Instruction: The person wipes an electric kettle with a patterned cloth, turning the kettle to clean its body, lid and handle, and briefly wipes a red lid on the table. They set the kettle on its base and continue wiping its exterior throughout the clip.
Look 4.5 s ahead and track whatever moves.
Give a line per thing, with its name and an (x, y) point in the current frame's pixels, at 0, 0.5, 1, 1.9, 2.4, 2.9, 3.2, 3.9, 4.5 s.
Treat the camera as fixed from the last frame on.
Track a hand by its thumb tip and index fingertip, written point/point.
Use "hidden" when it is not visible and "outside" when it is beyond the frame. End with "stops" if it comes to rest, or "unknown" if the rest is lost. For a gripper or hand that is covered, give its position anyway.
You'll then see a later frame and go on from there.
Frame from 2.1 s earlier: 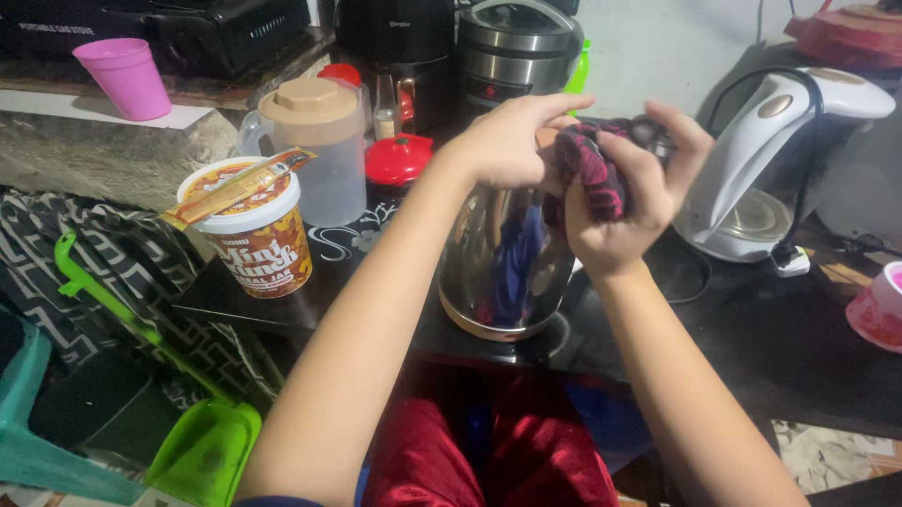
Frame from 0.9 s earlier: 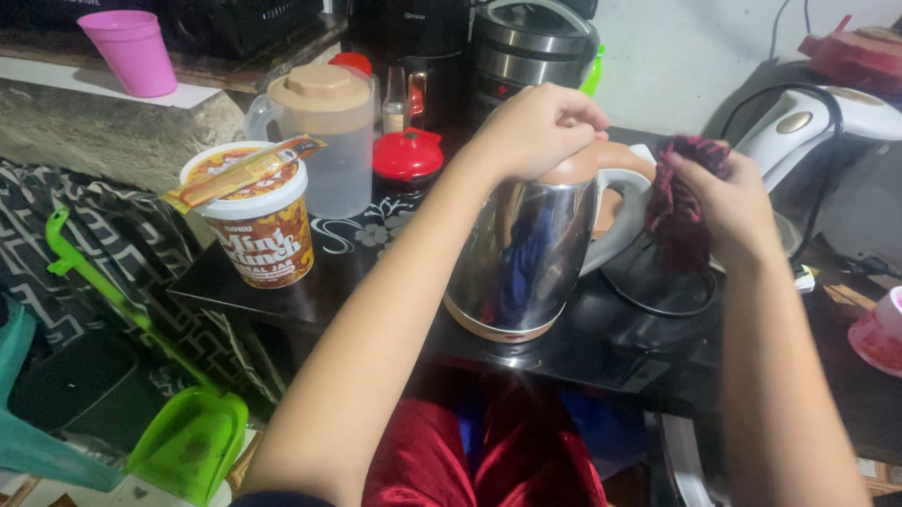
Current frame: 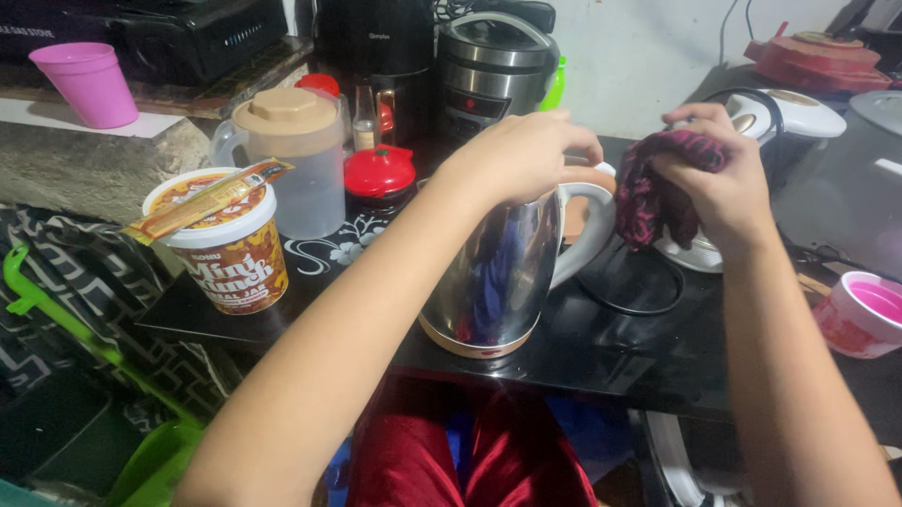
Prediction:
pink and black patterned cloth: (660, 186) (646, 188) (644, 184) (639, 189) (639, 192) (644, 193) (641, 189) (656, 241) (678, 262)
left hand: (604, 184)/(591, 161) (587, 180)/(603, 148) (585, 181)/(594, 156) (590, 186)/(595, 160) (580, 176)/(598, 156) (589, 176)/(599, 153) (584, 175)/(602, 154) (597, 181)/(600, 160) (570, 202)/(608, 143)
right hand: (657, 166)/(656, 145) (620, 181)/(615, 158) (627, 178)/(622, 151) (624, 180)/(620, 155) (627, 188)/(617, 164) (632, 185)/(623, 161) (623, 182)/(621, 157) (673, 218)/(673, 196) (725, 212)/(696, 202)

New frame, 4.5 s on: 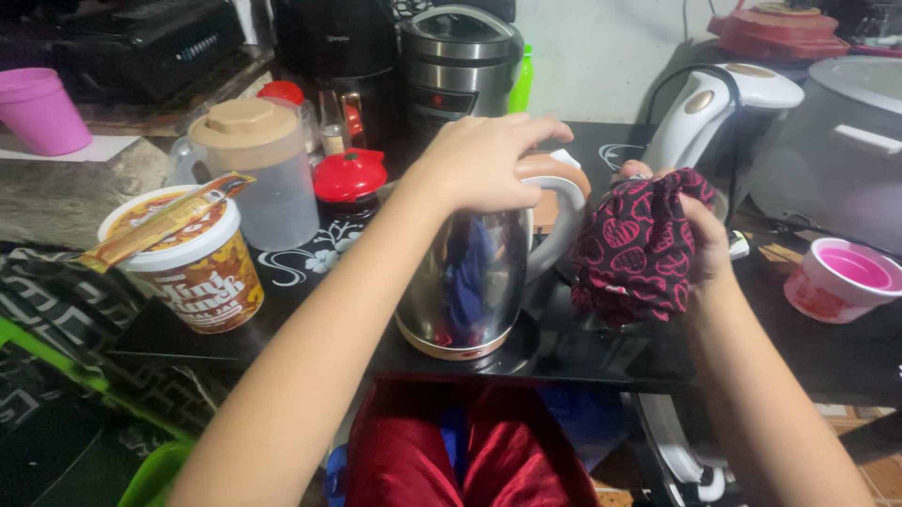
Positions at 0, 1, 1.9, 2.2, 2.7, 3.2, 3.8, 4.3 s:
pink and black patterned cloth: (640, 246) (603, 172) (599, 172) (644, 145) (606, 170) (604, 174) (604, 176) (594, 175)
left hand: (529, 195)/(562, 132) (525, 189)/(520, 116) stops
right hand: (680, 194)/(653, 185) (556, 148)/(561, 118) (559, 142)/(562, 112) (613, 111)/(624, 82) (560, 143)/(553, 116) (562, 151)/(547, 138) (565, 148)/(550, 136) (581, 131)/(569, 111)

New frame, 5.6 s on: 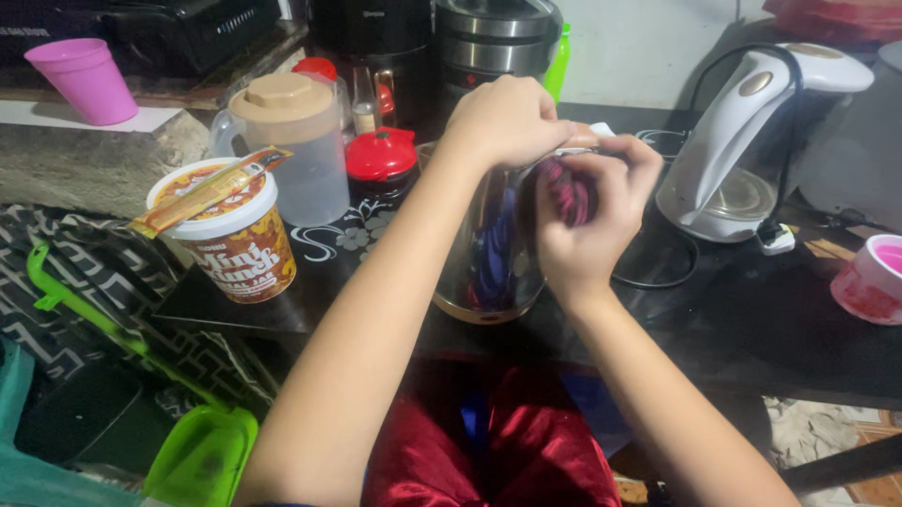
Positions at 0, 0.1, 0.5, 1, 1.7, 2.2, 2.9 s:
steel electric kettle with tan lid and handle: (503, 223) (498, 218) (494, 216) (508, 212) (489, 200) (503, 181) (511, 177)
pink and black patterned cloth: (569, 194) (545, 225) (573, 246) (539, 293) (617, 249) (586, 238) (549, 231)
left hand: (571, 133)/(547, 134) (572, 130)/(548, 130) (576, 130)/(546, 128) (599, 146)/(547, 141) (535, 158)/(523, 85) (495, 227)/(446, 177) (461, 238)/(460, 207)
right hand: (545, 186)/(573, 174) (519, 224)/(569, 202) (484, 257)/(491, 233) (466, 351)/(462, 329) (608, 211)/(613, 156) (635, 181)/(660, 163) (481, 266)/(464, 238)

